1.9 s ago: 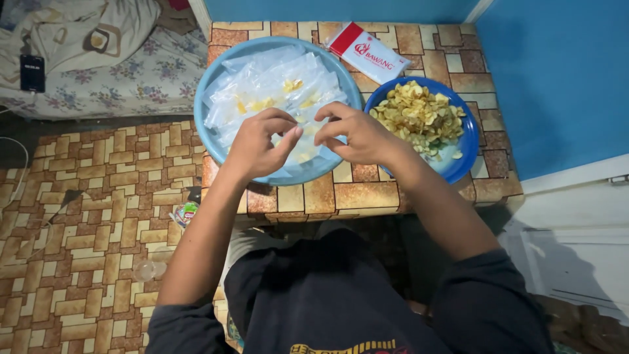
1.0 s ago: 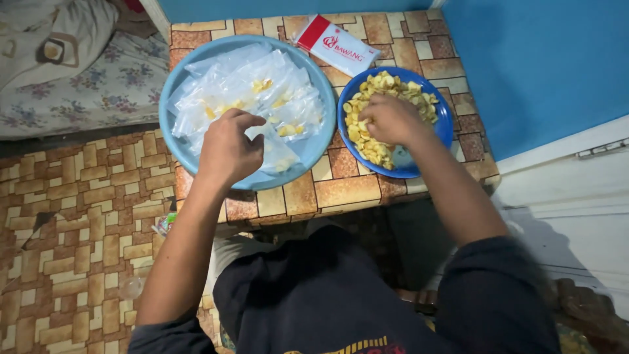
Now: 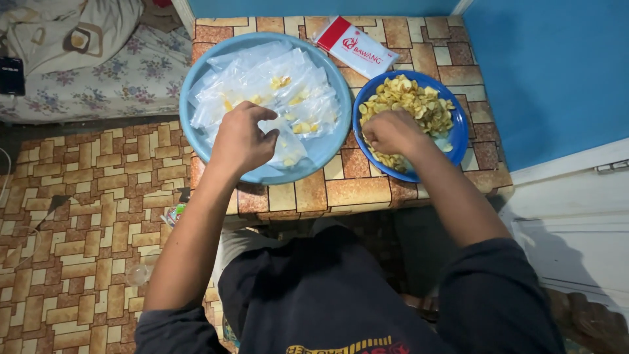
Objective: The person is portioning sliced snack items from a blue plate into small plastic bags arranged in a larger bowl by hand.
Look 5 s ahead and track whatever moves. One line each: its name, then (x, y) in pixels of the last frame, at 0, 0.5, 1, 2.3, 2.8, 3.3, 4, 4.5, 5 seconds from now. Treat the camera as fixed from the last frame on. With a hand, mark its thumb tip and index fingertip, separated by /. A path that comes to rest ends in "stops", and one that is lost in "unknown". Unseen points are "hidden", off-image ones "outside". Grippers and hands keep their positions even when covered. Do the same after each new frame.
small clear plastic bag: (285, 148) (286, 148) (285, 147) (290, 133) (293, 134) (289, 141) stops
left hand: (271, 132)/(274, 116) (274, 131)/(275, 116) (268, 130)/(278, 116) (295, 146)/(272, 100) (285, 139)/(282, 130) (277, 131)/(277, 132) (270, 140)/(277, 129) (277, 139)/(268, 130) (280, 140)/(275, 127)
right hand: (374, 142)/(373, 141) (371, 128)/(367, 121) (289, 128)/(284, 121) (308, 122)/(309, 119) (319, 134)/(326, 83) (294, 132)/(292, 127) (312, 130)/(297, 125) (314, 114)/(297, 127) (297, 141)/(298, 115)

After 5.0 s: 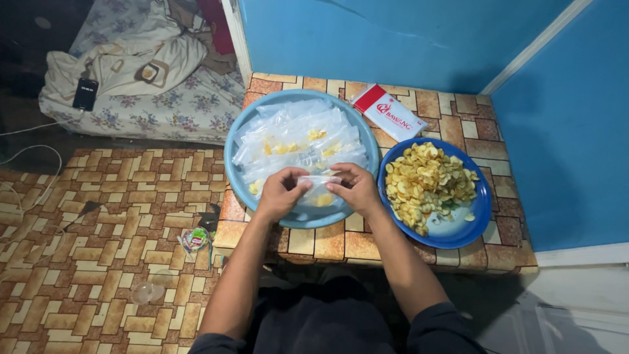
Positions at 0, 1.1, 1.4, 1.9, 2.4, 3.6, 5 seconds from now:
small clear plastic bag: (319, 190) (314, 187) (317, 188) (318, 190) (317, 190) (305, 198) (291, 151)
left hand: (310, 186)/(306, 173) (309, 186)/(303, 175) (309, 185)/(306, 172) (303, 183)/(310, 172) (296, 184)/(308, 178) (299, 189)/(303, 184) (293, 149)/(293, 141)
right hand: (325, 189)/(329, 166) (323, 184)/(323, 172) (325, 182)/(323, 175) (332, 180)/(326, 173) (338, 183)/(330, 182) (308, 203)/(305, 202) (339, 217)/(339, 216)

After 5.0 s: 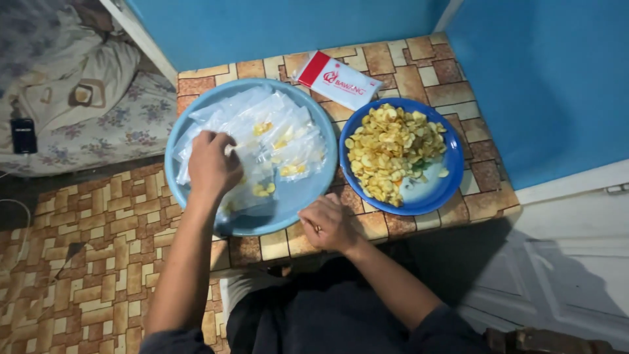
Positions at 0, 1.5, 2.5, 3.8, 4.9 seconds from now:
small clear plastic bag: hidden hidden (235, 196) (262, 191) (259, 191)
left hand: (236, 156)/(233, 146) (344, 66)/(348, 65) (216, 189)/(216, 185) (240, 180)/(238, 177) (232, 175)/(234, 181)
right hand: (301, 218)/(299, 217) (305, 229)/(309, 232) (282, 179)/(286, 159) (281, 174)/(284, 178) (281, 183)/(286, 160)

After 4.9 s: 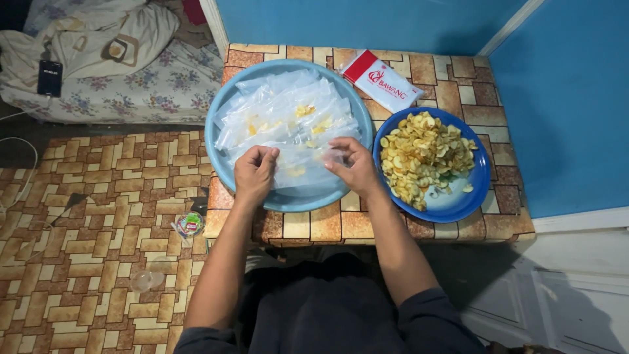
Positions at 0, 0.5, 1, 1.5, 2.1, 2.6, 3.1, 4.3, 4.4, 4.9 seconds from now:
small clear plastic bag: (300, 168) (297, 170) (296, 168) (295, 170) (298, 164) (301, 163) (295, 156) (309, 168) (310, 168) (309, 180)
left hand: (276, 148)/(276, 155) (276, 149)/(271, 160) (271, 148)/(269, 146) (266, 149)/(267, 150) (262, 146)/(259, 138) (273, 148)/(261, 137) (267, 152)/(245, 124) (307, 169)/(292, 141) (308, 169)/(294, 142) (295, 170)/(295, 143)
right hand: (323, 164)/(332, 144) (317, 175)/(325, 139) (317, 179)/(323, 140) (317, 178)/(321, 140) (328, 159)/(333, 135) (328, 159)/(339, 131) (328, 156)/(337, 123) (324, 190)/(331, 163) (327, 187)/(330, 171) (315, 215)/(318, 197)

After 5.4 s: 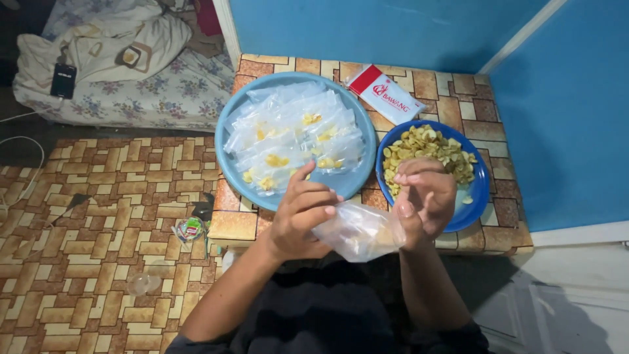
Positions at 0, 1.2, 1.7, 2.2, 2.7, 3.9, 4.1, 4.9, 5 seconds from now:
small clear plastic bag: (360, 232) (317, 175) (330, 161) (312, 158) (303, 152) (316, 152) (307, 152) stops
left hand: (349, 237)/(337, 211) (294, 186)/(303, 147) (318, 176)/(318, 139) (316, 177)/(302, 143) (310, 172)/(300, 149) (317, 172)/(304, 144) (314, 171)/(303, 144) stops
right hand: (404, 208)/(412, 185) (333, 185)/(349, 194) (353, 176)/(343, 140) (429, 200)/(425, 199) (421, 201)/(418, 202) (325, 139)/(321, 133) (317, 136)/(313, 133) (322, 144)/(311, 145) (314, 147)/(307, 144)

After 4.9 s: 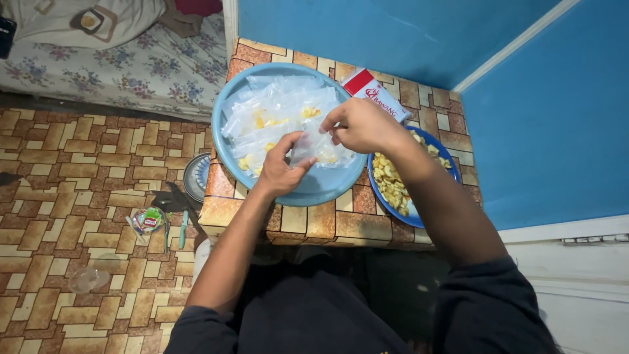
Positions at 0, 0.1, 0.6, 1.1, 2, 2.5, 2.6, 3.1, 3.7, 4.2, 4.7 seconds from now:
small clear plastic bag: (313, 145) (312, 144) (313, 139) (315, 141) (295, 139) (298, 149) (304, 154) (301, 143) (300, 141) (300, 142) (305, 138)
right hand: (335, 134)/(323, 134) (328, 136)/(319, 133) (321, 138)/(318, 117) (322, 124)/(308, 106) (399, 205)/(396, 202) (398, 198)/(399, 202) (397, 199)/(398, 202) (396, 200)/(398, 200) (393, 204)/(395, 202) (399, 206)/(399, 203) (408, 180)/(408, 178)

